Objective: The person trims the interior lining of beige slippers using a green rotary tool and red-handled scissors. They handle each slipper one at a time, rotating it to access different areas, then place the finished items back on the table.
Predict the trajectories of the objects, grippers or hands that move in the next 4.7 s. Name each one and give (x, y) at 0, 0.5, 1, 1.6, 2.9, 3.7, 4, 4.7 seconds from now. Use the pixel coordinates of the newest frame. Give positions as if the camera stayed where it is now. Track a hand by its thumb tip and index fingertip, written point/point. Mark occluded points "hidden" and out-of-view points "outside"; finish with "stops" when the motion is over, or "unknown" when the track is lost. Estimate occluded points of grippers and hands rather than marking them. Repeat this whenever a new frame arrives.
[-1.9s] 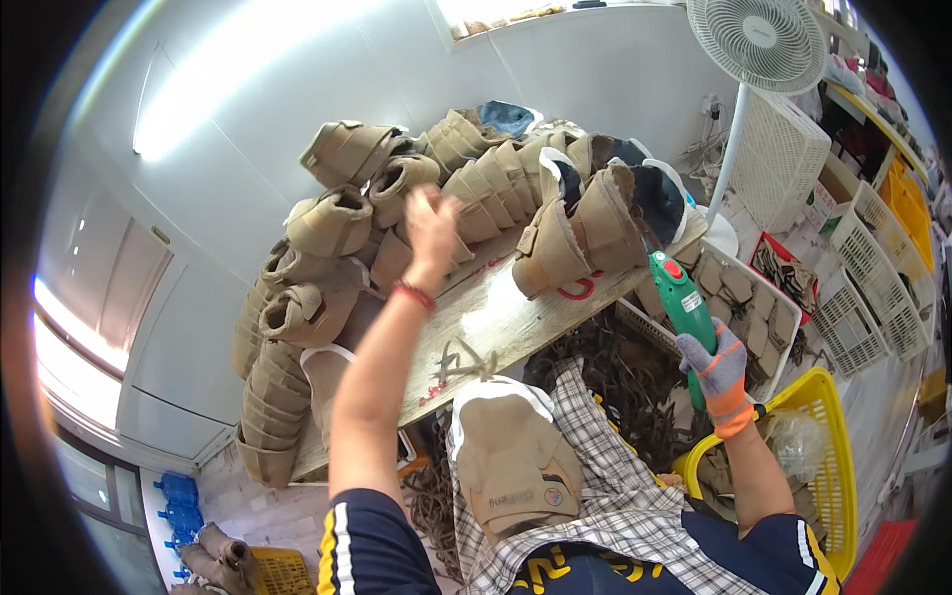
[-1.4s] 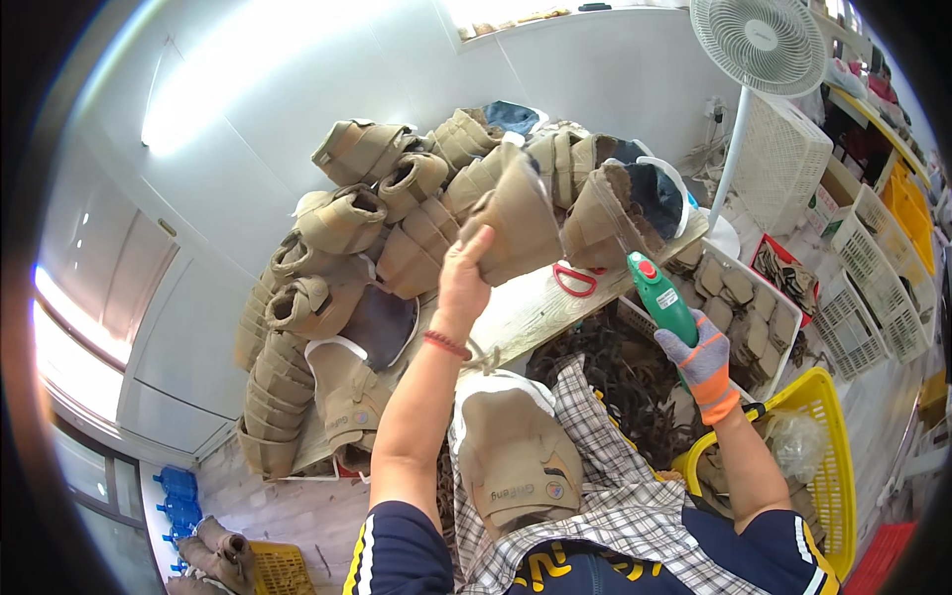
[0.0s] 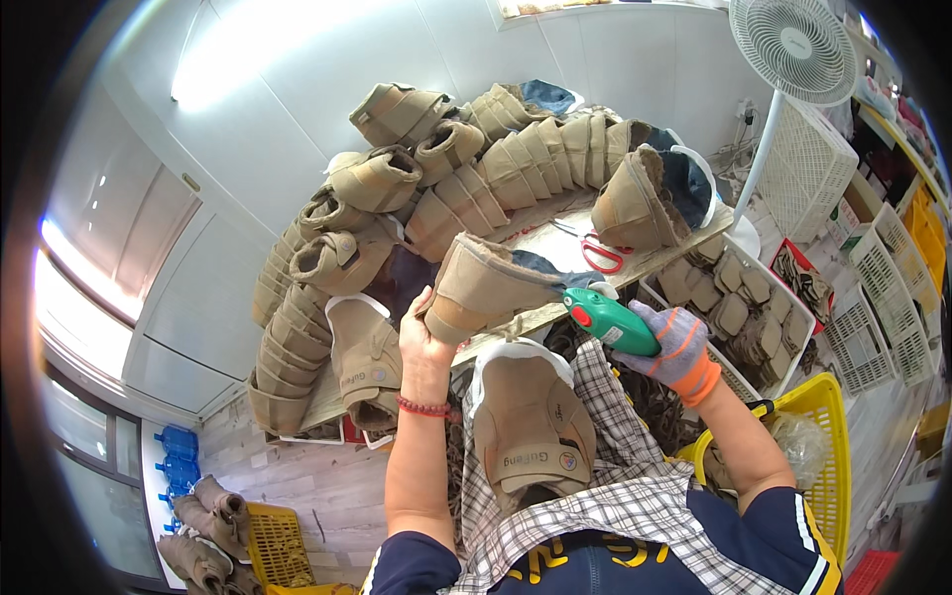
green electric trimming tool: (610, 321) (586, 314) (573, 298) (596, 276) (710, 287) (711, 290) (668, 316) (618, 319)
beige slipper: (488, 289) (467, 275) (472, 260) (498, 252) (346, 125) stops
beige slipper: (631, 205) (631, 205) (631, 205) (631, 205) (631, 205) (539, 220) (497, 269) (491, 271)
beige slipper: hidden hidden hidden hidden hidden (594, 219) (553, 257) (531, 236)
left hand: (427, 287)/(444, 272) (429, 299)/(437, 269) (491, 328)/(489, 307) (503, 357)/(520, 330) (523, 178)/(522, 178) (482, 195)/(502, 191) (439, 255)/(460, 247) (440, 289)/(456, 268)
right hand: (621, 354)/(639, 305) (593, 356)/(608, 303) (576, 343)/(595, 299) (596, 311)/(602, 300) (699, 311)/(705, 310) (714, 321)/(742, 282) (683, 346)/(702, 300) (620, 360)/(638, 312)

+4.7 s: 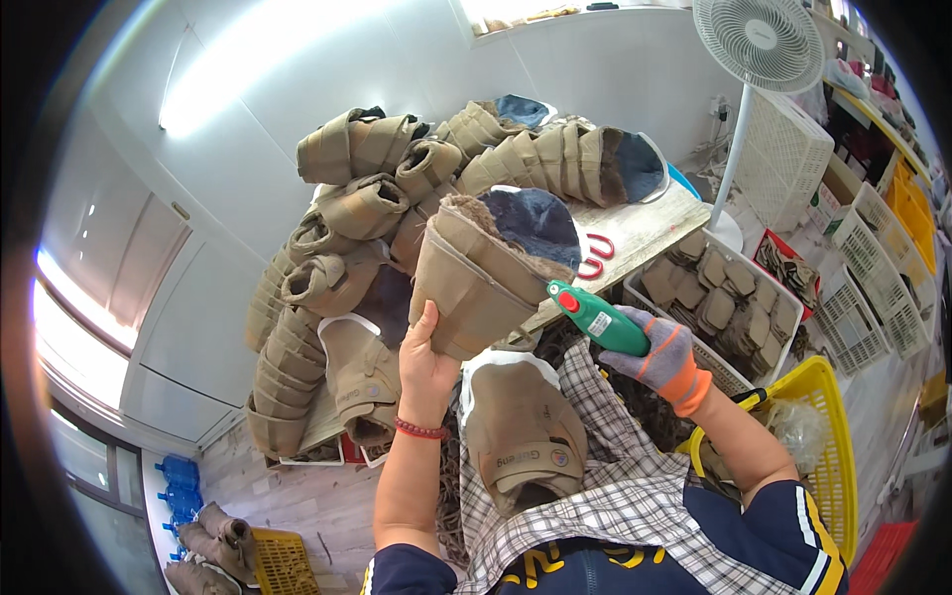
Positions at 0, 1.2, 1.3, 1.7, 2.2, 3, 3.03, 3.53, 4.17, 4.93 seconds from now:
green electric trimming tool: (598, 320) (586, 297) (587, 289) (611, 263) (632, 281) (586, 304) (585, 304) (561, 312) (545, 303) (565, 262)
beige slipper: (473, 283) (472, 256) (478, 256) (502, 253) (501, 247) (437, 277) (437, 277) (438, 272) (430, 263) (449, 245)
beige slipper: (509, 247) hidden hidden hidden (551, 312) stops
left hand: (426, 303)/(440, 282) (489, 353)/(488, 335) (487, 361)/(489, 343) (491, 357)/(491, 348) (483, 283)/(482, 277) (365, 287)/(381, 268) (367, 288)/(383, 269) (382, 284)/(395, 260) (421, 309)/(414, 277) (469, 352)/(474, 336)
right hand: (603, 360)/(618, 311) (582, 333)/(601, 304) (583, 325)/(601, 301) (606, 287)/(615, 286) (626, 309)/(644, 295) (600, 334)/(613, 283) (599, 335)/(613, 283) (572, 350)/(588, 294) (550, 350)/(562, 296) (566, 295)/(575, 289)

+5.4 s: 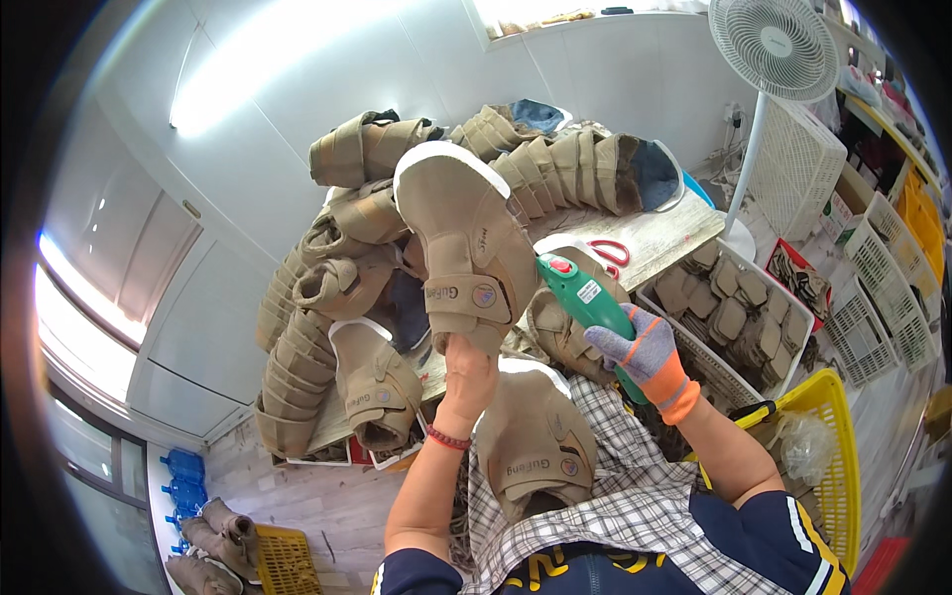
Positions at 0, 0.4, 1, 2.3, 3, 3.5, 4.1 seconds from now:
green electric trimming tool: (588, 299) (591, 290) (630, 243) hidden (614, 242) stops
red-handled scissors: (604, 253) (604, 253) (604, 253) (604, 253) (604, 253) (615, 276) (631, 315)
beige slipper: (469, 247) (473, 250) (511, 277) (363, 384) (393, 382) (491, 423) (508, 447)
beige slipper: (565, 320) (565, 320) (565, 320) (540, 291) (609, 290) (556, 275) (556, 275)
left hand: (487, 352)/(490, 326) (495, 358)/(505, 334) (506, 366)/(507, 347) (320, 442)/(326, 418) (328, 442)/(341, 433) (392, 445)/(412, 462) (415, 467)/(444, 471)
right hand: (590, 337)/(598, 320) (593, 326)/(601, 322) (632, 267)/(637, 270) (593, 234)/(571, 229) (641, 237)/(634, 231) (610, 254)/(607, 242) (611, 327)/(615, 302)

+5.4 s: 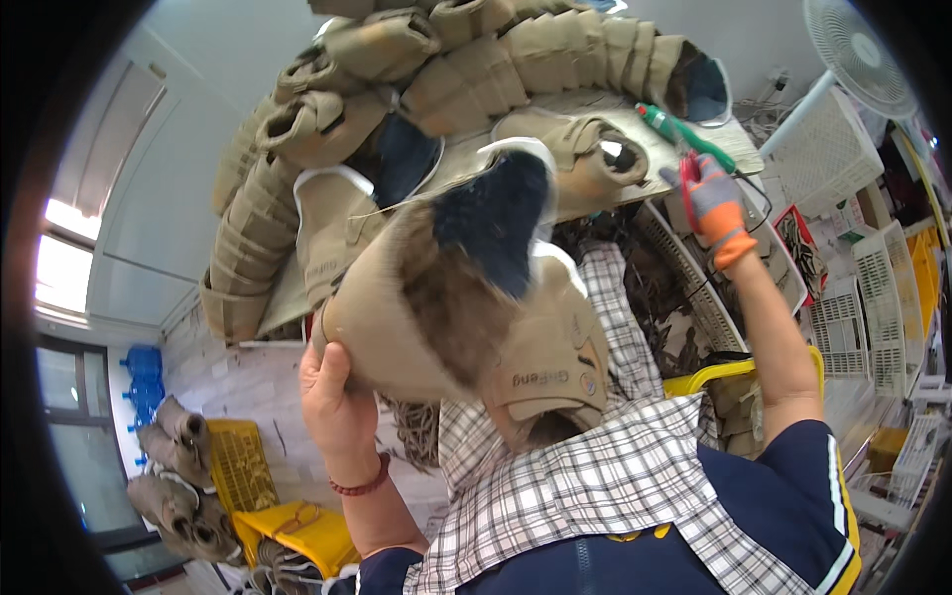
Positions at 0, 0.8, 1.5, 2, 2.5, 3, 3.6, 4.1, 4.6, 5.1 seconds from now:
red-handled scissors: (689, 174) (816, 199) (625, 215) (503, 349) (470, 364) (547, 319) (573, 383) (631, 285) (594, 331) (672, 265)
beige slipper: (439, 283) (564, 148) (551, 153) stops
beige slipper: (577, 155) (716, 186) (478, 291) (453, 344) (452, 352) (465, 340) (431, 282) (350, 260) (334, 237) (398, 192)
left hand: (333, 332)/(358, 305) (572, 179)/(564, 147) (389, 338)/(415, 315) (422, 408)/(417, 370) (428, 420)/(423, 384) (428, 415)/(421, 377) (388, 374)/(381, 341) (387, 348)/(362, 325) (383, 336)/(368, 318) (388, 260)/(367, 215)
right hand: (658, 166)/(679, 164) (790, 204)/(806, 195) (627, 259)/(644, 193) (537, 350)/(535, 314) (503, 359)/(498, 340) (591, 341)/(579, 300) (584, 419)/(599, 372) (597, 306)/(610, 304) (609, 340)/(580, 385) (677, 264)/(644, 318)

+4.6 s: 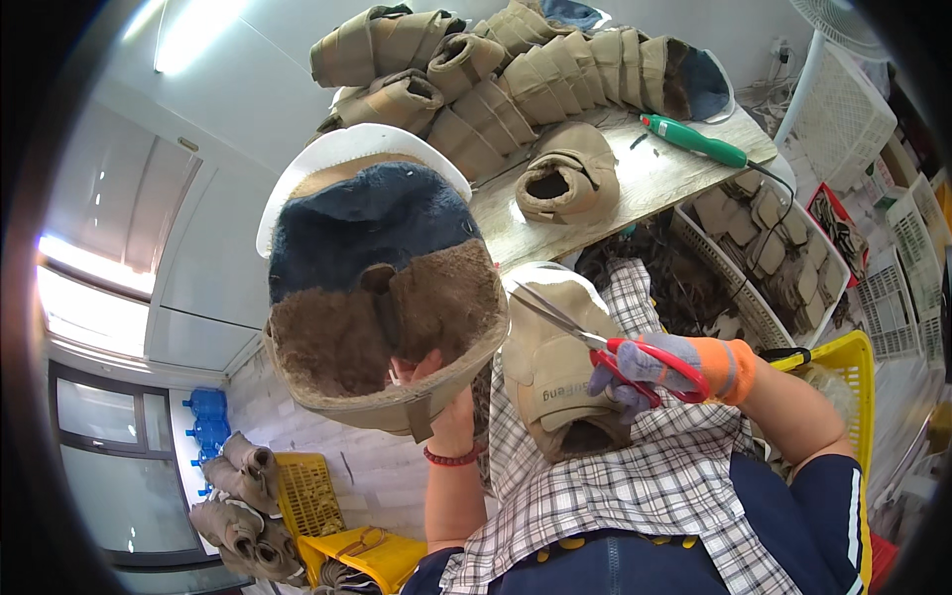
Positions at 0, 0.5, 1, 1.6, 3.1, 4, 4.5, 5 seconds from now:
red-handled scissors: (607, 345) (679, 274) (696, 311) (695, 298) (537, 367) (640, 352) (655, 352) (676, 348)
beige slipper: (384, 283) (434, 239) (565, 150) (607, 158) (598, 165) (598, 165) hidden hidden
beige slipper: (562, 364) (562, 364) (562, 364) (562, 364) (504, 381) (416, 302) (619, 142) (601, 172)
left hand: (433, 365)/(419, 350) (431, 300)/(407, 263) (556, 143)/(566, 126) (573, 157)/(594, 121) (456, 435)/(457, 419) (408, 373)/(380, 337) (573, 151)/(621, 119) (572, 202)/(570, 143)
right hand: (616, 351)/(605, 395) (687, 271)/(667, 327) (696, 305)/(679, 343) (689, 289)/(676, 323) (571, 362)/(565, 336) (663, 365)/(659, 338) (671, 371)/(676, 348) (681, 363)/(690, 344)

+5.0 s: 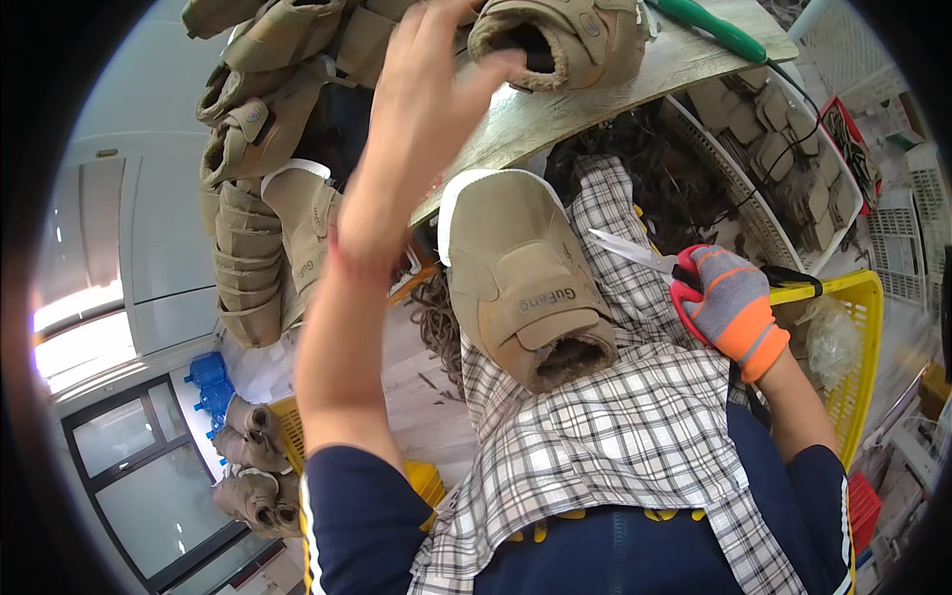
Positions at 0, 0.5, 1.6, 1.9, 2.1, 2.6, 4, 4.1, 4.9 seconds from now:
red-handled scissors: (672, 268) (672, 245) (643, 249) (523, 306) (464, 339) (435, 358) (660, 73) (657, 67) (662, 53)
beige slipper: (565, 37) (565, 37) (565, 37) (565, 37) (565, 37) (565, 37) (586, 15) (584, 14) (600, 10)
beige slipper: (524, 283) (438, 312) (479, 314) (474, 320) (462, 328) (448, 326) (435, 16) (425, 16) outside
left hand: (519, 90)/(507, 14) (379, 365)/(375, 315) (442, 386)/(448, 355) (443, 388)/(441, 380) (437, 391)/(432, 378) (439, 391)/(430, 376) (372, 51)/(376, 27) (367, 50)/(372, 30) (343, 12)/outside
right hand: (679, 287)/(690, 265) (673, 267)/(684, 240) (651, 297)/(657, 237) (552, 313)/(541, 283) (501, 332)/(493, 311) (482, 341)/(478, 328) (620, 65)/(633, 65) (613, 65)/(627, 67) (615, 39)/(627, 49)

